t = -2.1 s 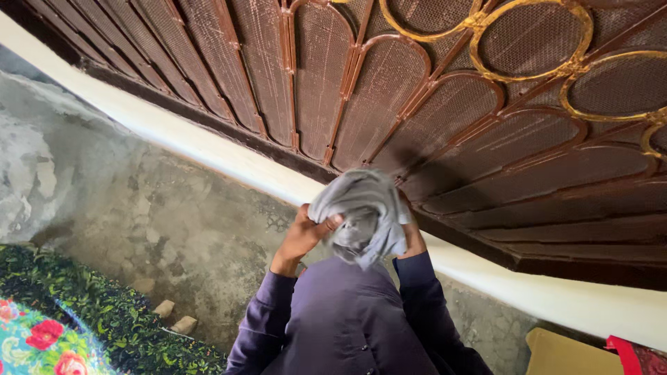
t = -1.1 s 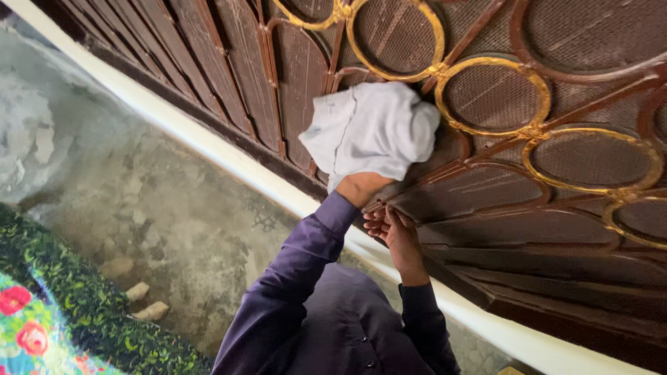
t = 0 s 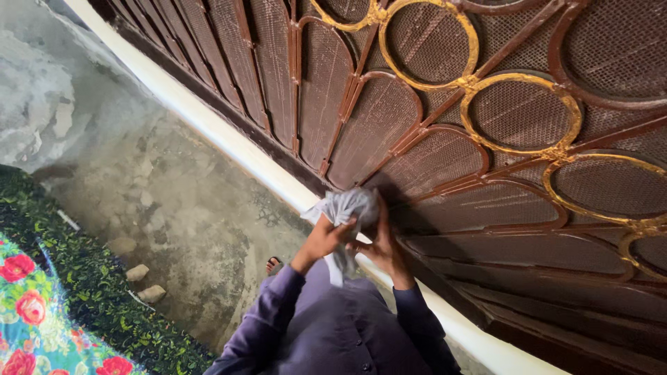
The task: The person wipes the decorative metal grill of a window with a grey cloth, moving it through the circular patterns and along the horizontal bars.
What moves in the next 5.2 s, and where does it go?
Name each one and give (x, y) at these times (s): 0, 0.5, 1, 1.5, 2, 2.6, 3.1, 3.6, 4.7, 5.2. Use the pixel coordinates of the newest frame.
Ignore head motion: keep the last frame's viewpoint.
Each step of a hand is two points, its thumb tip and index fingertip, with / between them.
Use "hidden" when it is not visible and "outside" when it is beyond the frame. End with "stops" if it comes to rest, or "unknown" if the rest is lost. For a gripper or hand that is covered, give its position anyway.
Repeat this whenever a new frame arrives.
grey cloth: (346, 213) (332, 222) (341, 220) (362, 106) (368, 102) (336, 146) (327, 169) (397, 118) (336, 188) (341, 202)
left hand: (352, 223)/(353, 198) (308, 226)/(305, 216) (337, 229)/(317, 189) (355, 119)/(333, 84) (388, 103)/(356, 63) (344, 148)/(338, 126) (324, 176)/(318, 161) (399, 133)/(401, 110) (341, 196)/(345, 188) (342, 196)/(348, 188)
right hand: (347, 246)/(376, 195) (359, 222)/(355, 214) (363, 215)/(356, 208) (395, 218)/(375, 225) (399, 217)/(379, 225) (393, 218)/(373, 226) (389, 219)/(370, 227) (387, 218)/(370, 225) (381, 220)/(365, 228) (379, 222)/(363, 230)

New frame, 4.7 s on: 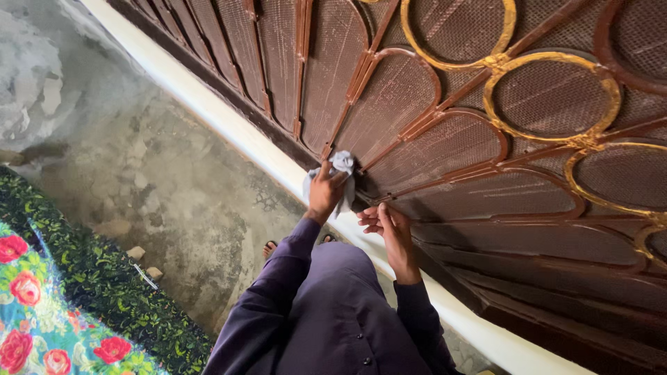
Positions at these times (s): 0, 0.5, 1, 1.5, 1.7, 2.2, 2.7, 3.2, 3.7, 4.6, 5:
grey cloth: (338, 173) (342, 187) (387, 156) (358, 136) (345, 85) (360, 96) (346, 153) (324, 174) (339, 147) (324, 123) (304, 152)
left hand: (342, 181)/(347, 173) (343, 181)/(350, 173) (381, 145)/(384, 124) (350, 138)/(348, 118) (340, 101)/(337, 77) (371, 112)/(382, 97) (363, 172)/(369, 162) (340, 197)/(345, 179) (324, 155)/(320, 133) (331, 128)/(332, 120) (313, 158)/(316, 148)
right hand: (384, 204)/(367, 213) (382, 206)/(364, 215) (388, 202)/(372, 210) (405, 194)/(384, 205) (409, 195)/(386, 206) (411, 203)/(390, 209) (413, 212)/(393, 216) (405, 212)/(385, 216) (402, 208)/(381, 214) (411, 222)/(392, 226) (400, 217)/(379, 224)

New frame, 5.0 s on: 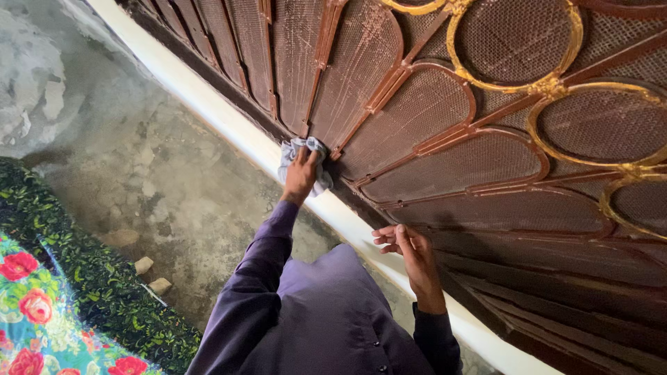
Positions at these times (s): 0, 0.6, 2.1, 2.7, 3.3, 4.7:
grey cloth: (304, 158) (346, 131) (317, 167) (391, 78) (348, 160) (340, 189)
left hand: (313, 164)/(316, 154) (339, 140)/(338, 126) (311, 165)/(306, 151) (381, 92)/(380, 62) (344, 161)/(346, 147) (340, 181)/(337, 184)
right hand: (401, 226)/(380, 233) (393, 220)/(372, 227) (405, 219)/(383, 226) (402, 218)/(384, 223) (389, 219)/(375, 224) (339, 217)/(344, 214)

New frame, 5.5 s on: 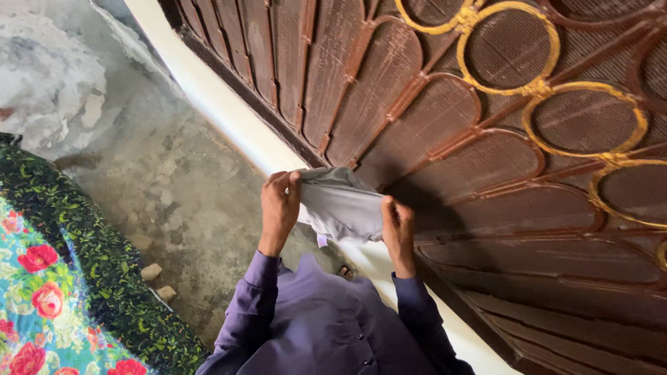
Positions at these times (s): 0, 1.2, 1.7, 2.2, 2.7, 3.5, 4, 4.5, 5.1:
grey cloth: (339, 204) (283, 239) (452, 177) (416, 167) (375, 184) (345, 202) (350, 141) (321, 96) (311, 136)
left hand: (297, 171)/(295, 178) (259, 177)/(262, 182) (260, 217)/(269, 215) (280, 212)/(289, 210) (264, 213)/(273, 210) (251, 209)/(262, 208) (243, 205)/(255, 202) (219, 207)/(231, 204) (213, 207)/(224, 204)
right hand: (386, 197)/(390, 216) (319, 236)/(320, 213) (487, 155)/(504, 150) (462, 140)/(452, 152) (400, 166)/(403, 163) (362, 188)/(363, 180) (380, 116)/(381, 116) (355, 47)/(365, 38) (341, 102)/(345, 96)

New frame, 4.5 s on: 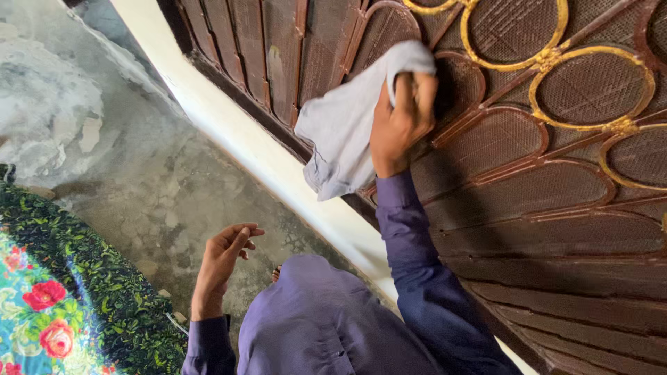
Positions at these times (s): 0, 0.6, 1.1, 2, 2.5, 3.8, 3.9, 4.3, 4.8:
grey cloth: (352, 120) (336, 156) (332, 179) (336, 189) (332, 229) (376, 112) (373, 124) (364, 167) (395, 150)
left hand: (247, 230)/(257, 225) (240, 230)/(250, 226) (237, 231)/(247, 227) (247, 226)/(256, 220) (335, 209)/(322, 168) (427, 141)/(421, 123) (417, 152)/(414, 136) (393, 181)/(394, 170) (427, 155)/(419, 140)
right hand: (385, 71)/(397, 63) (364, 121)/(369, 115) (356, 148)/(362, 141) (362, 168)/(357, 161) (352, 191)/(349, 169) (437, 220)/(425, 221) (440, 218)/(428, 220) (457, 215)/(441, 222) (459, 218)/(442, 223)

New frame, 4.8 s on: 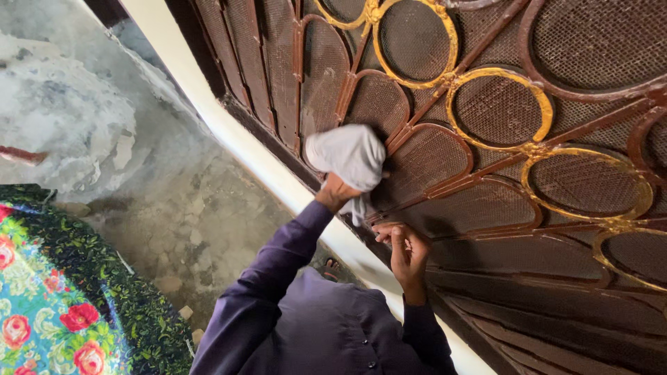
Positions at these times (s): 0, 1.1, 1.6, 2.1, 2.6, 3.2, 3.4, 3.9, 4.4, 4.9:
grey cloth: (349, 158) (334, 148) (317, 170) (313, 158) (320, 98) (303, 82) (305, 106) (305, 130) (302, 146) (300, 157)
left hand: (380, 164)/(373, 150) (360, 160)/(358, 140) (337, 180)/(333, 162) (328, 163)/(329, 147) (327, 99)/(333, 77) (335, 105)/(338, 90) (332, 124)/(333, 111) (326, 136)/(329, 124) (320, 152)/(323, 140) (316, 170)/(317, 159)
right hand: (396, 227)/(382, 231) (404, 235)/(389, 238) (401, 233)/(385, 237) (397, 230)/(383, 236) (398, 233)/(384, 240) (397, 232)/(382, 236) (395, 233)/(382, 236) (392, 236)/(377, 240) (394, 239)/(379, 241) (385, 239)/(372, 240)

